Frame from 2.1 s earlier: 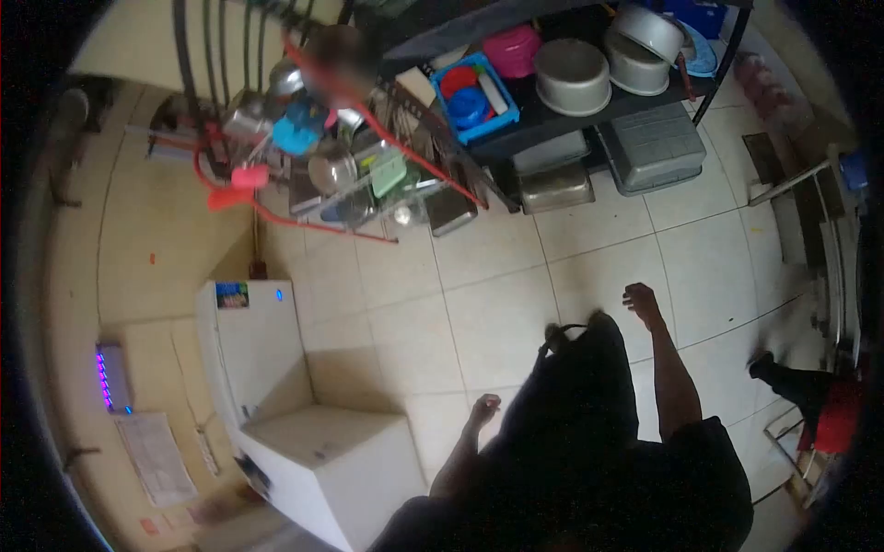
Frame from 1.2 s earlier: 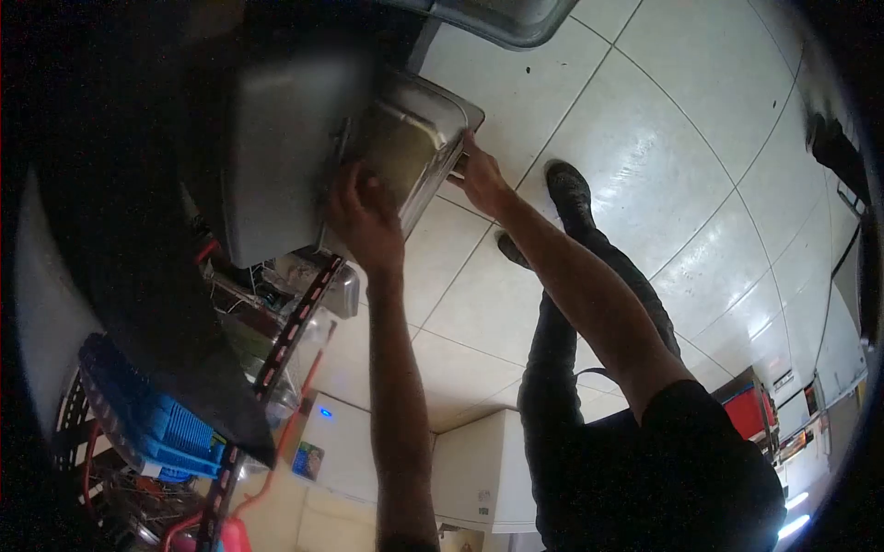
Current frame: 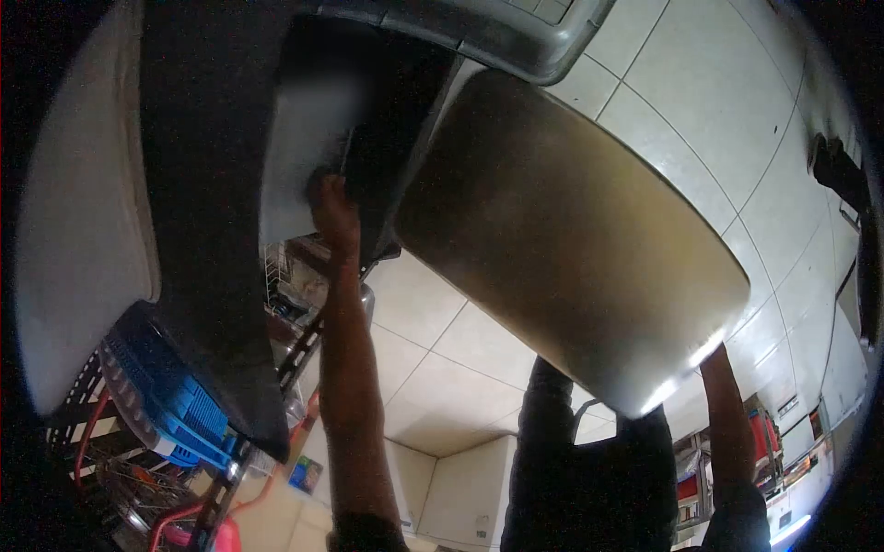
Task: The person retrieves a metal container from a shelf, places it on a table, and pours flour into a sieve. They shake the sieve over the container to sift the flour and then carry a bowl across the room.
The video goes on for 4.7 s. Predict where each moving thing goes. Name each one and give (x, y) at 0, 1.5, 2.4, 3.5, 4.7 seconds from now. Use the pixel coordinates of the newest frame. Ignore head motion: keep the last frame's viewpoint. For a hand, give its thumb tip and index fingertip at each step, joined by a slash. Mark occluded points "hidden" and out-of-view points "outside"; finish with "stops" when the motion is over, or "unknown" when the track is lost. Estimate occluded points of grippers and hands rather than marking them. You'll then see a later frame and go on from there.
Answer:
large deep steel pan: (569, 241) (681, 503) (662, 551) outside (706, 522)
left hand: (339, 182)/(339, 178) (785, 408)/(787, 385) (798, 431)/(799, 425) (737, 473)/(738, 469) (746, 496)/(747, 490)
right hand: (720, 303)/(703, 289) (707, 512)/(701, 505) outside outside (705, 533)/(704, 535)

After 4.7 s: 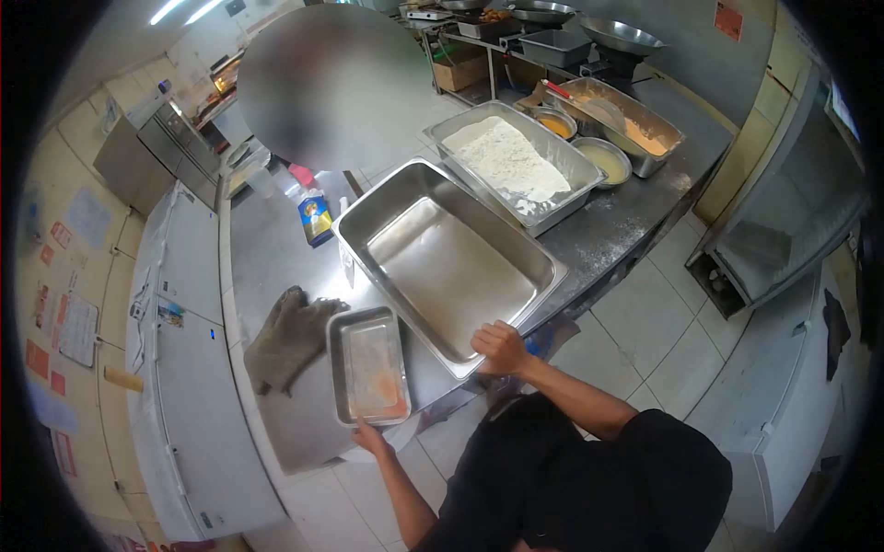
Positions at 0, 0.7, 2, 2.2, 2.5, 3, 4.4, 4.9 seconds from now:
large deep steel pan: (449, 262) (453, 274) (449, 284) stops
mesh sieve with red handle: (597, 110) (597, 110) (597, 110) (597, 110) (603, 112) (608, 95) (437, 255) (430, 261)
left hand: (358, 414)/(363, 419) (426, 414)/(429, 415) (528, 394)/(525, 393) (568, 370)/(563, 366) (623, 372)/(621, 374) (613, 342)/(610, 348) (538, 427)/(539, 424) (580, 332)/(580, 337)
right hand: (479, 354)/(484, 346) (503, 365)/(509, 357) (623, 126)/(623, 124) (586, 103)/(589, 95) (563, 96)/(564, 97) (580, 67)/(578, 62) (488, 277)/(472, 271) (550, 127)/(550, 113)

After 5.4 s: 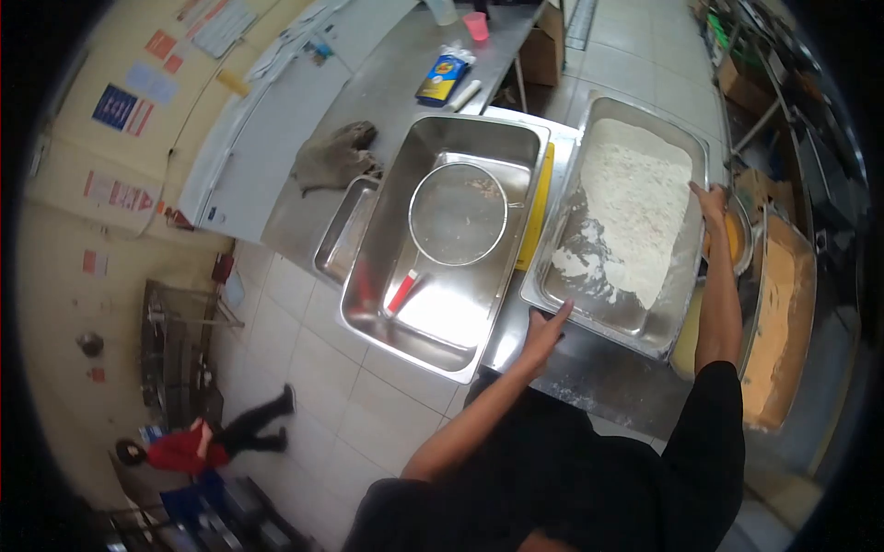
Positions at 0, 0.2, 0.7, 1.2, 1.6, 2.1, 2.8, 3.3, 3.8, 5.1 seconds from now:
steel pan of white flour: (624, 224) (617, 227) (633, 183) (547, 164) (490, 147) (445, 112) (410, 111) (384, 127) (393, 123) (623, 257)
left hand: (566, 304)/(550, 297) (556, 292)/(530, 268) (516, 256)/(507, 248) (428, 256)/(434, 238) (444, 265)/(454, 246) (492, 266)/(493, 250) (492, 271)/(503, 255) (477, 273)/(489, 251) (477, 280)/(486, 260) (499, 362)/(497, 312)
right hand: (694, 187)/(705, 187) (701, 181)/(706, 180) (765, 120)/(767, 117) (756, 73)/(763, 77) outside outside (279, 39)/(286, 21) (247, 81)/(252, 64) (267, 63)/(272, 51) (815, 309)/(820, 318)

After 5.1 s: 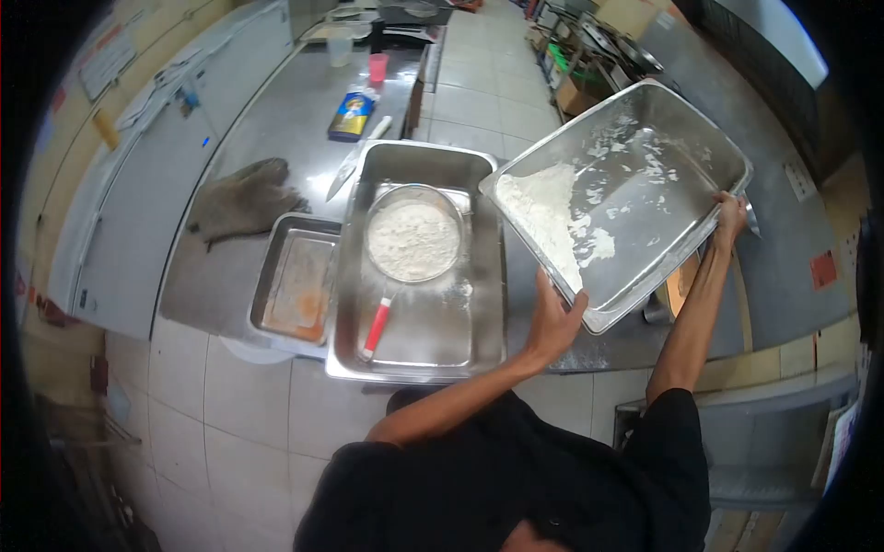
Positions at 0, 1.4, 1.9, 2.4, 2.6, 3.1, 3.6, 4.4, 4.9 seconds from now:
mesh sieve with red handle: (413, 236) (413, 236) (414, 231) (429, 220) (431, 227) (434, 216) (432, 204) (435, 222) (416, 227)
steel pan of white flour: (617, 201) (555, 231) stops
left hand: (585, 295)/(557, 264) (627, 320)/(612, 314) (415, 419)/(414, 406) (302, 485)/(303, 483) (323, 490)/(327, 489) (311, 505)/(312, 502) (335, 529)/(338, 525) (266, 462)/(267, 460) (308, 476)/(309, 473)
right hand: (720, 196)/(725, 199) (598, 177)/(604, 164) (376, 322)/(385, 326) (406, 271)/(404, 278) (422, 288)/(424, 298) (432, 309)/(437, 319) (430, 296)/(434, 306) (413, 324)/(423, 331) (414, 333)/(422, 341)

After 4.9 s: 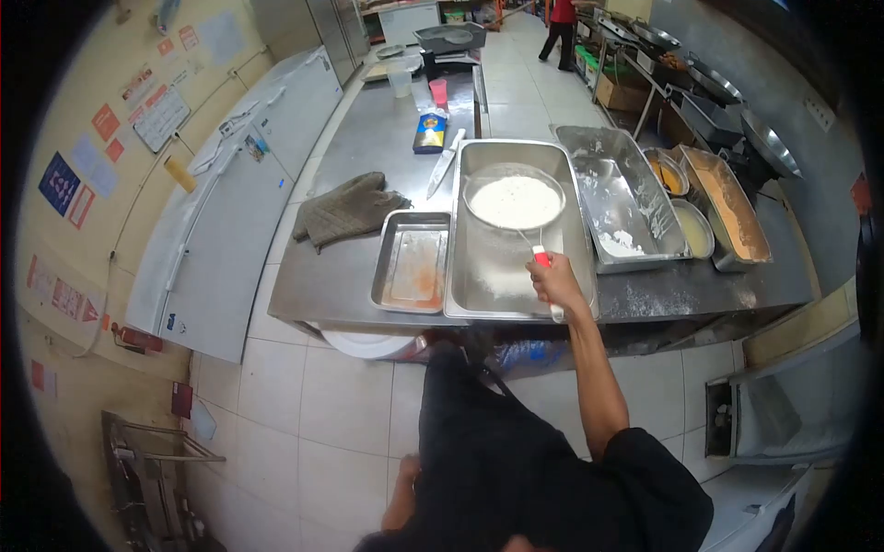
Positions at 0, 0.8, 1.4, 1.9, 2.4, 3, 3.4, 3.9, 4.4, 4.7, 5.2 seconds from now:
mesh sieve with red handle: (514, 199) (526, 188) (528, 186) (523, 201) (531, 201) (531, 197) (523, 198) (526, 193) (522, 195) (529, 212) (534, 210)
left hand: (417, 455)/(417, 453) (409, 417)/(411, 418) (402, 417)/(403, 418) (403, 429)/(402, 435) (401, 419)/(403, 422) (398, 424)/(400, 425) (403, 419)/(407, 419) (406, 411)/(410, 413) (398, 406)/(401, 407) (398, 414)/(402, 415) (399, 425)/(403, 426)

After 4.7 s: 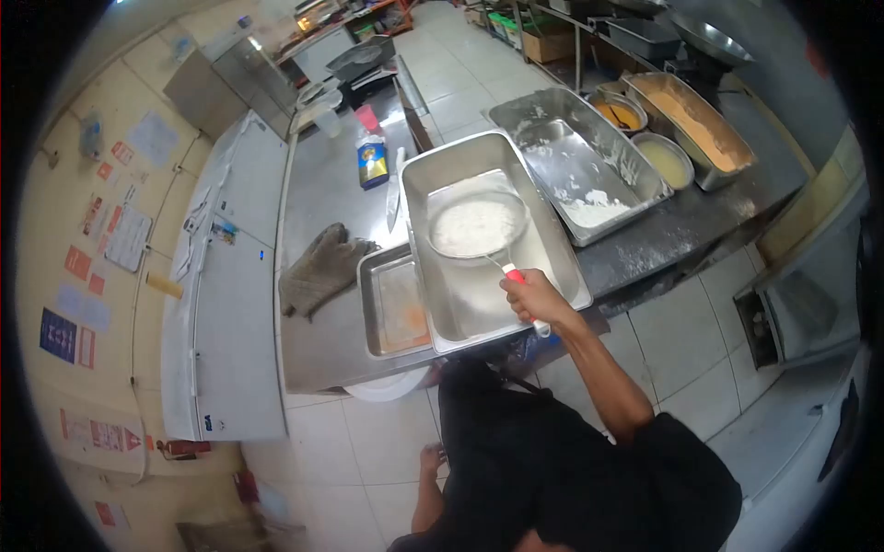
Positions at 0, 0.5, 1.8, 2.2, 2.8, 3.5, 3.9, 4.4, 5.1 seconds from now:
mesh sieve with red handle: (478, 225) (481, 221) (481, 213) (480, 216) (481, 208) (479, 179) (472, 204) (472, 199) (468, 186)
right hand: (503, 286)/(510, 293) (504, 276)/(512, 285) (506, 270)/(511, 280) (506, 269)/(512, 280) (510, 263)/(518, 274) (501, 236)/(511, 250) (492, 261)/(502, 273) (493, 248)/(503, 259) (493, 255)/(503, 263)

